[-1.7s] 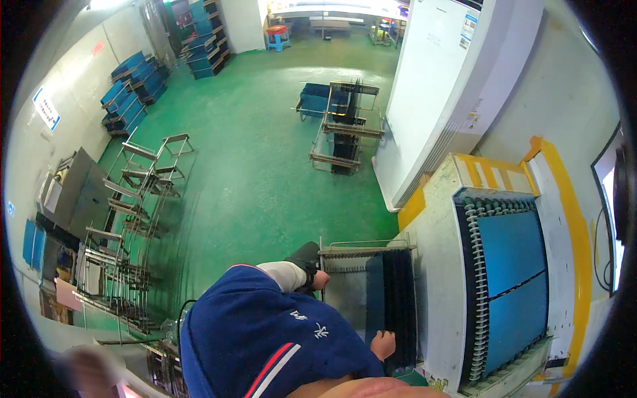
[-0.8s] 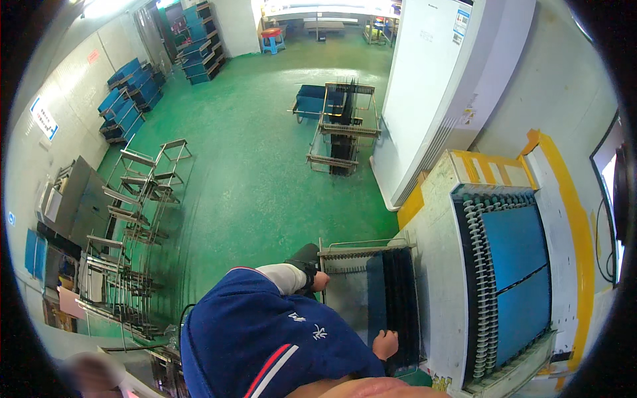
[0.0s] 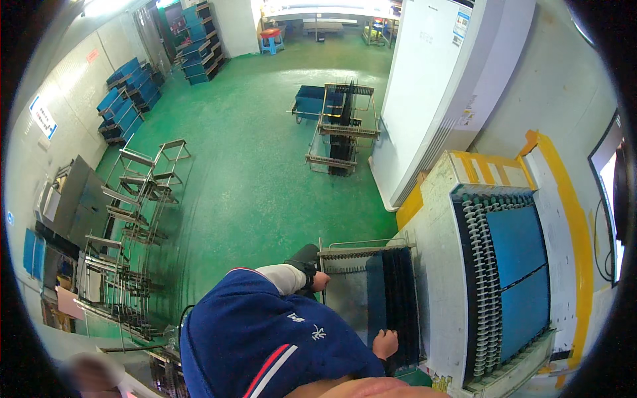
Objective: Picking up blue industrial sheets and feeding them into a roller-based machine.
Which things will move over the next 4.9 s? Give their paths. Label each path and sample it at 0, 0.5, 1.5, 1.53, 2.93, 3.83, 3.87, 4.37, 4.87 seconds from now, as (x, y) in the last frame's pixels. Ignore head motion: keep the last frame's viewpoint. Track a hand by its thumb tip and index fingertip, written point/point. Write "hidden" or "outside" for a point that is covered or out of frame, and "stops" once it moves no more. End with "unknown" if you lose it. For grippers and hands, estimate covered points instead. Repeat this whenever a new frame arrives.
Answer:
blue rectangular sheet: hidden hidden hidden hidden (380, 301) (436, 283) (438, 281) (447, 271) (458, 284)
blue rectangular sheet: hidden hidden hidden hidden (378, 301) (438, 285) (440, 284) (448, 274) (460, 317)
left hand: (320, 289)/(323, 286) (322, 287)/(325, 285) (318, 288)/(323, 286) (318, 288)/(323, 285) (325, 289)/(325, 287) (356, 282)/(359, 286) (355, 279)/(358, 283) (372, 255)/(379, 254) (380, 251)/(381, 252)
right hand: (382, 331)/(386, 334) (383, 331)/(386, 334) (382, 331)/(386, 334) (382, 331)/(385, 334) (385, 333)/(389, 337) (431, 334)/(440, 326) (430, 332)/(439, 323) (452, 309)/(447, 304) (452, 357)/(450, 348)

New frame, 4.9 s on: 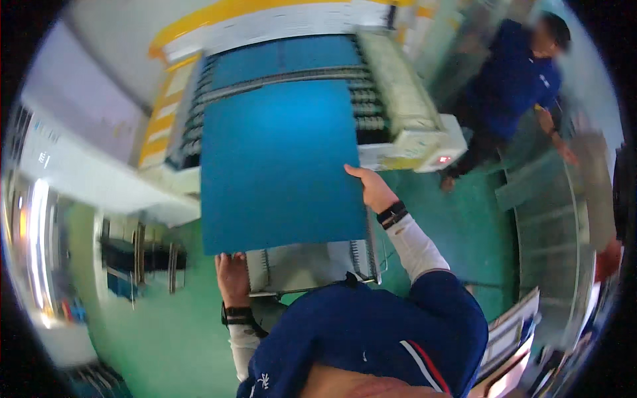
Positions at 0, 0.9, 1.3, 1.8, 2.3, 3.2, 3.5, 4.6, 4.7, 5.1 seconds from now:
blue rectangular sheet: (264, 167) (243, 155) (234, 151) (238, 135) (239, 138) (236, 128) (242, 126) (244, 107) stops
blue rectangular sheet: (304, 161) (337, 146) (337, 144) (331, 132) (331, 137) (327, 117) (330, 123) (325, 116) stops
left hand: (227, 255)/(229, 254) (207, 236)/(210, 237) (201, 227)/(205, 231) (199, 208)/(202, 207) (200, 202)/(203, 199) (207, 190)/(207, 186) (208, 187)/(207, 182) (282, 303)/(280, 298) (286, 302)/(284, 296) (293, 300)/(289, 292)
right hand: (352, 165)/(342, 167) (382, 201)/(377, 194) (388, 198)/(384, 192) (377, 178)/(371, 171) (374, 181)/(366, 177) (361, 174)/(355, 175) (362, 173)/(357, 173) (316, 270)/(318, 273) (318, 277)/(321, 278) (317, 290)/(321, 287)

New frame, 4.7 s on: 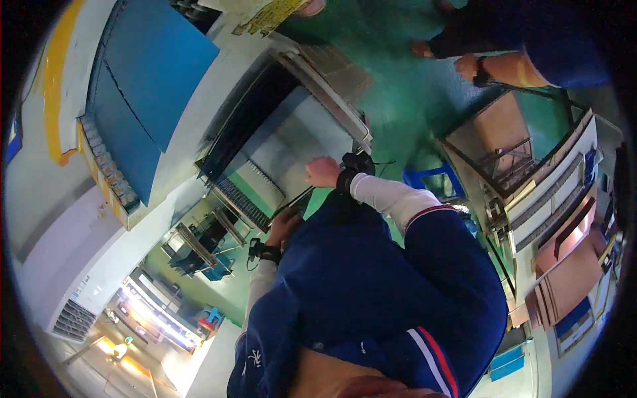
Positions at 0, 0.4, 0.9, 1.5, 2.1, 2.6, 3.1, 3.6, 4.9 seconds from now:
blue rectangular sheet: hidden hidden hidden hidden hidden hidden hidden (248, 140) (217, 157)
blue rectangular sheet: hidden hidden hidden hidden hidden hidden hidden (250, 141) (220, 159)
left hand: (298, 217)/(296, 209) (302, 211)/(298, 203) (306, 213)/(302, 204) (309, 212)/(306, 203) (309, 210)/(306, 204) (304, 201)/(303, 195) (302, 201)/(303, 194) (293, 205)/(294, 198) (278, 193)/(282, 186)
right hand: (308, 177)/(313, 174) (320, 185)/(323, 179) (321, 183)/(325, 179) (322, 175)/(325, 172) (265, 142)/(250, 136) (272, 139)/(254, 136) (269, 143)/(255, 139) (255, 146)/(253, 144) (239, 149)/(240, 150)

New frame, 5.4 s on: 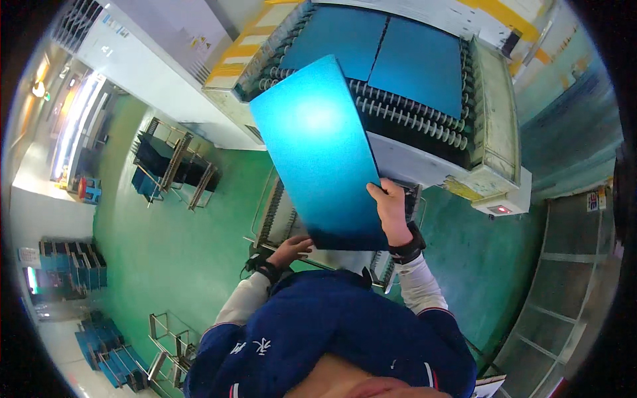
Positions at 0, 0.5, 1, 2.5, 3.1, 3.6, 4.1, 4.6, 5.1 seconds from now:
blue rectangular sheet: (322, 154) (305, 175) (295, 169) (304, 145) (304, 138) (305, 135) (307, 130) (308, 122) (311, 118)
blue rectangular sheet: (320, 155) (308, 175) (346, 181) (399, 170) (399, 162) (404, 162) (412, 152) (412, 147) (413, 143)
left hand: (308, 241)/(311, 241) (250, 252)/(264, 239) (250, 240)/(253, 226) (249, 212)/(257, 200) (253, 206)/(261, 194) (256, 200)/(264, 189) (254, 190)/(264, 180) (251, 182)/(260, 175) (256, 176)/(264, 167)
right hand: (369, 187)/(372, 190) (348, 189)/(343, 186) (391, 195)/(380, 192) (435, 218)/(426, 211) (416, 237)/(406, 228) (371, 249)/(366, 240) (396, 235)/(390, 234) (403, 230)/(396, 231) (404, 222)/(397, 226)

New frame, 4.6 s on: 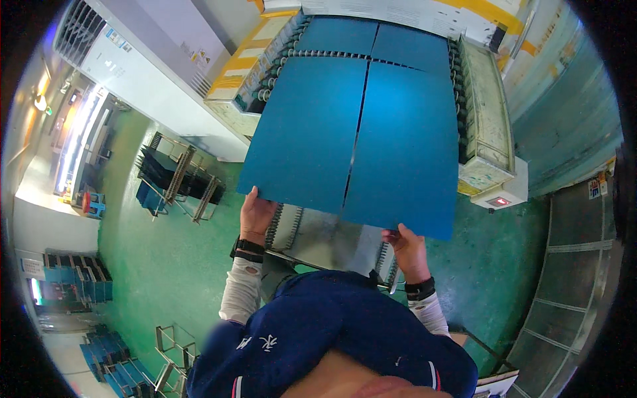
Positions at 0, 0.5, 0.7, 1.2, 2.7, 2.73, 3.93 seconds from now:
blue rectangular sheet: (306, 127) (308, 124) (309, 123) (310, 117) (314, 104) (314, 104) (317, 96)
blue rectangular sheet: (406, 145) (407, 141) (406, 140) (407, 134) (410, 118) (410, 118) (411, 109)
left hand: (254, 187)/(262, 181) (258, 181)/(265, 173) (257, 179)/(264, 170) (260, 173)/(266, 167) (267, 155)/(269, 152) stops
right hand: (402, 226)/(396, 228) (403, 218)/(396, 222) (403, 217)/(396, 220) (403, 211)/(398, 213) (410, 187)/(406, 192) (410, 187)/(406, 192) (410, 177)/(404, 182)

